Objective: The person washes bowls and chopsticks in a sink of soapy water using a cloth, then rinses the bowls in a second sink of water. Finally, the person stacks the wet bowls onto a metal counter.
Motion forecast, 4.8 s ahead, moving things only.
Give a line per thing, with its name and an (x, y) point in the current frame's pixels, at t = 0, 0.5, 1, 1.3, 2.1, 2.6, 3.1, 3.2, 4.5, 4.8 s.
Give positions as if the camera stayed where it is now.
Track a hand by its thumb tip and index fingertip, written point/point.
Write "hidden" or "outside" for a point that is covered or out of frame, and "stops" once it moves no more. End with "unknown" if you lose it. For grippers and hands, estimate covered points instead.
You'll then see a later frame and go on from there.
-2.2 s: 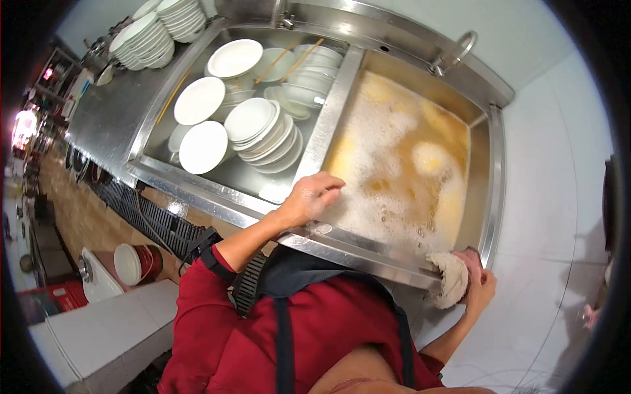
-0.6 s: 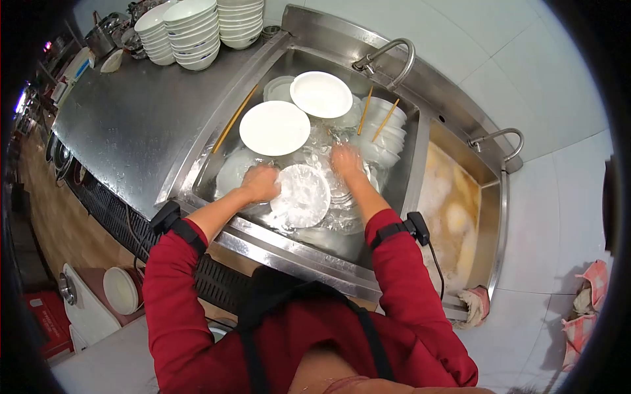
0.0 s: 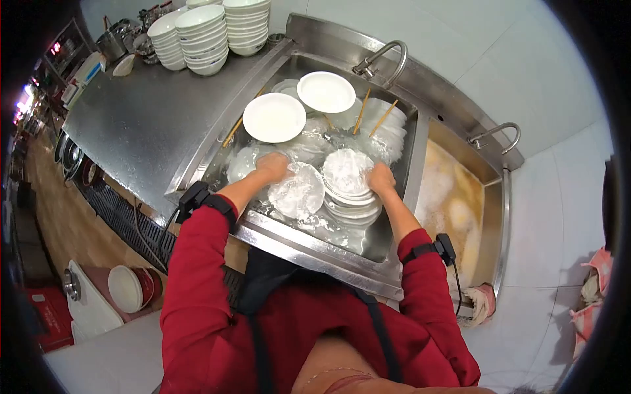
small white bowl: (296, 190) (321, 132) (305, 153) (277, 165) (274, 152) (263, 152) (260, 153) (266, 149) (153, 116) (153, 106)
small white bowl: (348, 171) (359, 134) (327, 162) (295, 179) (291, 173) (280, 157) (276, 157) (280, 154) hidden hidden
small white bowl: hidden (344, 177) (344, 177) (343, 177) (289, 110) (286, 150) (281, 150) (286, 148) hidden hidden
small white bowl: hidden hidden hidden hidden hidden (307, 202) (313, 131) (295, 120) hidden hidden
left hand: (293, 176)/(283, 165) (307, 123)/(306, 120) (297, 142)/(298, 138) (270, 159)/(272, 158) (262, 144)/(274, 145) (259, 146)/(271, 148) (258, 144)/(274, 146) (268, 146)/(281, 147) (150, 124)/(146, 132) (179, 102)/(173, 97)
right hand: (366, 171)/(374, 171) (370, 127)/(377, 134) (349, 136)/(354, 146) (347, 169)/(360, 164) (306, 128)/(313, 134) (318, 170)/(322, 172) (328, 145)/(330, 142) (313, 136)/(317, 133) (265, 162)/(264, 147) (272, 160)/(274, 151)

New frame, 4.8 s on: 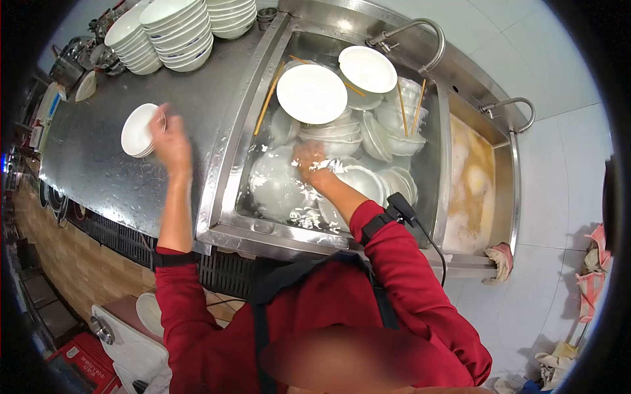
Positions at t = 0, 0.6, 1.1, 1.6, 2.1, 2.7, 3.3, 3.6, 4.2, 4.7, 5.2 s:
small white bowl: hidden hidden (229, 113) (139, 123) stops
medium white bowl: (281, 182) (321, 181) (338, 173) (322, 169) (324, 164) (324, 168) (303, 180) (303, 178) (358, 134) (342, 136) (226, 134)
medium white bowl: (368, 69) (368, 69) (368, 69) (368, 69) (368, 69) (389, 71) (382, 84) (384, 118) (397, 105) (376, 119) (262, 109)
left hand: (178, 121)/(166, 116) (302, 130)/(294, 126) (217, 112)/(221, 108) (153, 126)/(149, 123) (310, 155)/(306, 135) (299, 168)/(304, 159) (278, 174)/(281, 168) (279, 164)/(283, 152) (319, 115)/(337, 99) (311, 116)/(306, 110) (194, 135)/(204, 128)
right hand: (300, 159)/(299, 147) (352, 177)/(354, 169) (369, 172)/(372, 165) (351, 171)/(352, 166) (346, 172)/(341, 166) (387, 90)/(378, 105) (390, 100)/(389, 102) (398, 130)/(397, 128) (413, 127)/(418, 106) (392, 136)/(394, 129) (275, 105)/(279, 113)

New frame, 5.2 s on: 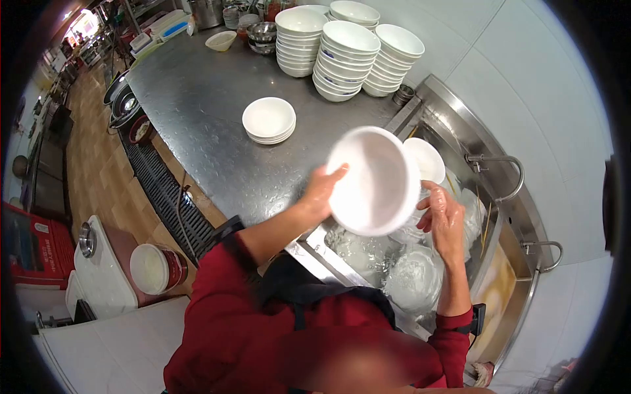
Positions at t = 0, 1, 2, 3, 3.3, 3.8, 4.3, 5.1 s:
medium white bowl: (370, 181) (236, 84) stops
large white bowl: hidden (369, 232) (361, 246) (407, 252) (443, 221) (395, 220) (376, 210) (368, 218)
large white bowl: hidden (415, 279) (415, 279) (445, 264) (463, 248) (434, 228) (396, 219) (382, 221)
large white bowl: hidden hidden hidden hidden (400, 262) (387, 261) (375, 259) (398, 254)
left hand: (346, 165)/(349, 163) (232, 101)/(231, 109) (371, 224)/(372, 219) (402, 237)/(409, 238) (419, 206)/(417, 205) (388, 217)/(384, 211) (371, 215)/(371, 209) (379, 214)/(389, 213)
right hand: (434, 191)/(423, 193) (435, 197)/(440, 200) (428, 246)/(431, 243) (461, 272)/(467, 258) (472, 247)/(481, 238) (440, 236)/(441, 235) (395, 247)/(394, 251) (410, 251)/(412, 249)

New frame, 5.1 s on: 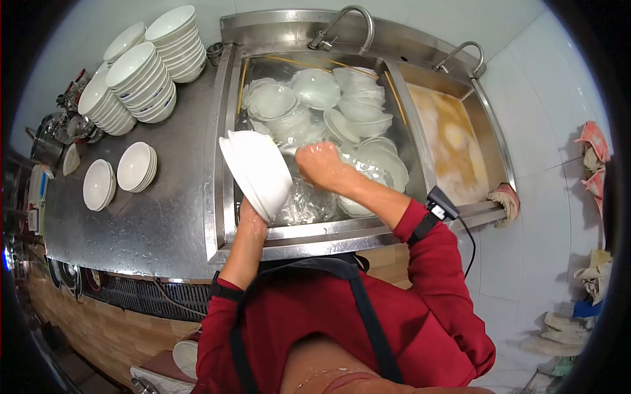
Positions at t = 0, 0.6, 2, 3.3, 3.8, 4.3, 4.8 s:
large white bowl: (248, 179) (251, 171) (236, 175) (220, 181) (224, 178) (259, 164) (253, 163)
large white bowl: (265, 169) (262, 157) (245, 170) (229, 175) (234, 172) (268, 155) (264, 149)
large white bowl: (301, 182) (276, 124) (261, 159) (247, 165) (254, 162) (278, 142) (270, 139)
large white bowl: hidden hidden (373, 185) (331, 202) (333, 192) (322, 200) (324, 201)
left hand: (253, 168)/(265, 157) (260, 164)/(264, 153) (245, 164)/(263, 151) (233, 172)/(249, 160) (234, 170)/(249, 158) (250, 169)/(265, 159) (252, 168)/(264, 160)
right hand: (309, 169)/(310, 167) (288, 151)/(288, 142) (335, 144)/(331, 126) (338, 193)/(329, 177) (337, 180)/(336, 174) (332, 190)/(333, 182) (315, 193)/(316, 171)

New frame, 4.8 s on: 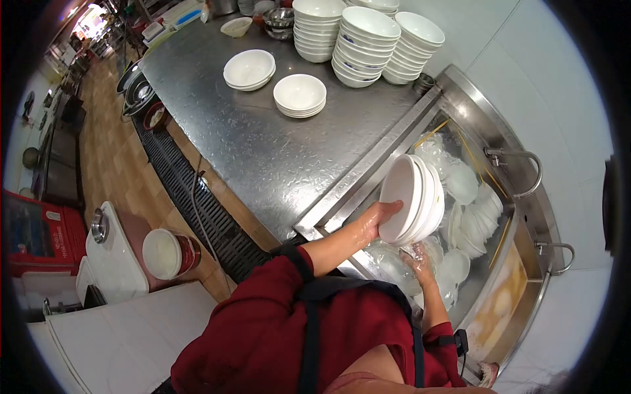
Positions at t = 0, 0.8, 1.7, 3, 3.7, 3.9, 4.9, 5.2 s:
large white bowl: (402, 199) (395, 195) (398, 206) (438, 215) (438, 219) (423, 215) (443, 223) (434, 228)
large white bowl: (420, 200) (407, 199) (409, 209) (458, 225) (456, 232) (441, 229) hidden hidden
large white bowl: (433, 200) (422, 203) (424, 214) (466, 227) (462, 235) (447, 233) hidden hidden
large white bowl: (399, 264) (412, 249) (445, 240) (473, 229) (468, 238) (454, 238) hidden hidden
left hand: (402, 204)/(408, 204) (395, 197)/(402, 197) (404, 208)/(410, 206) (431, 213)/(431, 204) (431, 215)/(430, 198) (423, 216)/(423, 200) (427, 212)/(427, 190) (423, 211)/(434, 190)
right hand: (402, 254)/(415, 240) (436, 241)/(447, 232) (455, 258)/(452, 250) (475, 244)/(479, 227) (472, 248)/(474, 230) (454, 267)/(468, 238) (460, 255)/(461, 251) (441, 252)/(441, 245)

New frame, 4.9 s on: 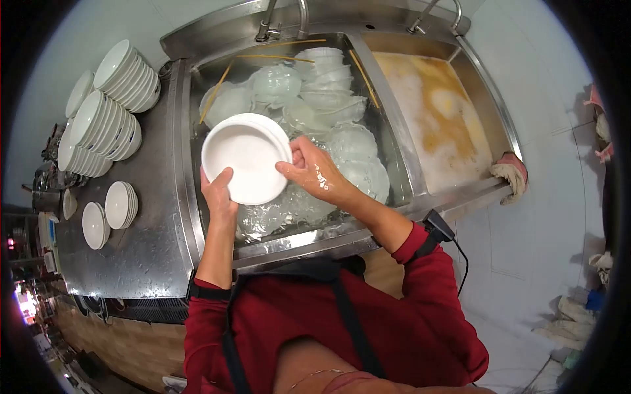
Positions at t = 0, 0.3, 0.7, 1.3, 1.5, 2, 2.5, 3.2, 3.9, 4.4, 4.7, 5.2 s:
large white bowl: (246, 161) (259, 165) (265, 161) (254, 144) (254, 136) (250, 166) (262, 168) (243, 115) (227, 139) (180, 190) (148, 232) (126, 297)
left hand: (231, 169)/(218, 152) (230, 172)/(217, 147) (232, 170)/(224, 144) (251, 169)/(238, 142) (238, 162)/(229, 133) (220, 179)/(211, 148) (233, 173)/(223, 148) (221, 185)/(198, 169) (180, 153)/(163, 121) (159, 213)/(142, 188) (150, 252)/(135, 234) (131, 314)/(124, 300)
right hand: (281, 167)/(291, 153) (293, 168)/(293, 160) (291, 176)/(287, 168) (273, 153)/(269, 152) (274, 143)/(269, 142) (276, 157)/(287, 149) (261, 137)/(283, 127) (278, 124)/(266, 116) (278, 131)/(271, 119) (189, 161)/(196, 155) (120, 200)/(143, 205) (164, 255)/(167, 246)

